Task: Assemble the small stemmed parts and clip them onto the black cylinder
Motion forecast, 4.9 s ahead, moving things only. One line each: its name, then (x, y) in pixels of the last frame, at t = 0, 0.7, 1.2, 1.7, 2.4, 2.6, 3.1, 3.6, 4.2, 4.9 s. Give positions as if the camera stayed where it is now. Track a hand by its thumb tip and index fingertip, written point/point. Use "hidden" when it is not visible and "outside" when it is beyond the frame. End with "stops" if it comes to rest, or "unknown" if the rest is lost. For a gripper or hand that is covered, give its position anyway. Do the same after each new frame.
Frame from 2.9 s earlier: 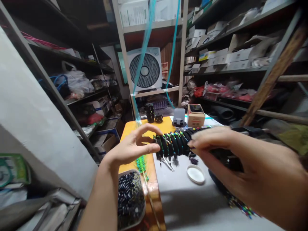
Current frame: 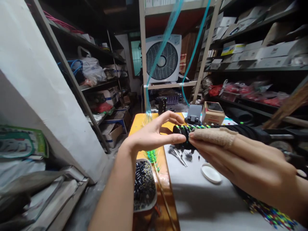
black ribbed cylinder: (197, 130) (215, 136) (215, 136) (225, 133) (223, 136) (223, 136) (223, 136) (226, 135) (219, 137) (218, 139)
small stemmed part: hidden hidden hidden hidden hidden hidden (264, 214) (246, 178) (220, 126) (224, 128)
left hand: (189, 139)/(184, 126) (190, 137)/(188, 124) (185, 125)/(189, 120) (221, 141)/(210, 117) (208, 146)/(216, 127) (215, 146)/(215, 125) (218, 146)/(216, 126) (220, 145)/(217, 126) (222, 148)/(220, 128) (213, 149)/(217, 126)

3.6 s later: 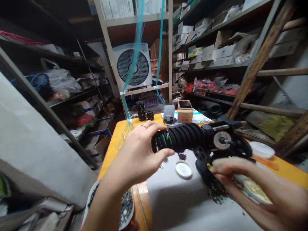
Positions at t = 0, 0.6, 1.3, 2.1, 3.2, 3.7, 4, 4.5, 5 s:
black ribbed cylinder: (175, 138) (170, 141) (170, 142) (172, 135) (169, 141) (171, 140) (168, 140) (157, 144) (154, 145)
small stemmed part: (198, 172) (165, 132) (169, 134) (167, 139) hidden hidden hidden hidden hidden
left hand: (171, 149)/(169, 131) (172, 151)/(171, 132) (168, 153)/(169, 131) (165, 151)/(168, 131) (160, 150)/(161, 133) (156, 155)/(156, 134) (159, 154)/(154, 134) (158, 158)/(156, 135) (157, 157)/(155, 134)

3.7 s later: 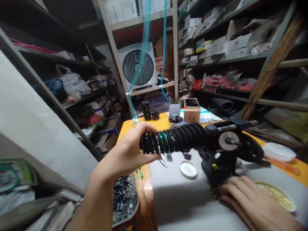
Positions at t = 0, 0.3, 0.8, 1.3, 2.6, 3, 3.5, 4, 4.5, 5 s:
black ribbed cylinder: (172, 140) (170, 140) (158, 144) (156, 145) (156, 143) (170, 141) (169, 141) (160, 143) (157, 144) (155, 146)
small red-tipped stemmed part: hidden hidden hidden hidden hidden hidden hidden (155, 136) (147, 134) (151, 141)
left hand: (158, 154)/(158, 134) (160, 153)/(156, 134) (159, 157)/(158, 135) (158, 156)/(157, 134) (158, 155)/(155, 132) (157, 155)/(154, 130) (155, 161)/(153, 135) (154, 158)/(152, 134) stops

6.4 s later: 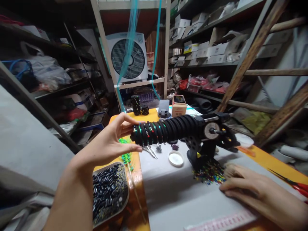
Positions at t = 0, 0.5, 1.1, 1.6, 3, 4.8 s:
black ribbed cylinder: (164, 131) (164, 131) (150, 136) (150, 136) (148, 138) (165, 130)
small stemmed part: (221, 188) (158, 155) (129, 127) (128, 127) (131, 135) hidden
left hand: (143, 149)/(138, 128) (141, 152)/(136, 128) (140, 152)/(136, 129) (140, 151)/(136, 128) (139, 152)/(131, 130) (92, 144)/(80, 121)
right hand: (226, 183)/(225, 193) (163, 153)/(151, 150) (132, 125)/(130, 126) (132, 126)/(129, 127) (137, 135)/(132, 139) unknown

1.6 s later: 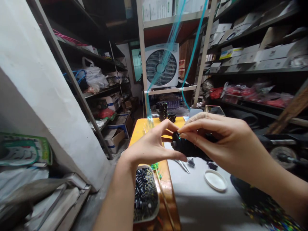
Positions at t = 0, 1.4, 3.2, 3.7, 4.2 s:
black ribbed cylinder: (192, 147) (189, 148) (211, 143) stops
wooden stick with green loops: (156, 171) (156, 171) (156, 171) (153, 164) (158, 161)
small stemmed part: (179, 134) (181, 142) hidden hidden hidden
left hand: (191, 162)/(184, 136) (187, 162)/(178, 137) (154, 145)/(141, 121) (126, 214)/(132, 205) (116, 201)/(124, 191)
right hand: (184, 133)/(181, 134) (188, 143)/(184, 147) unknown

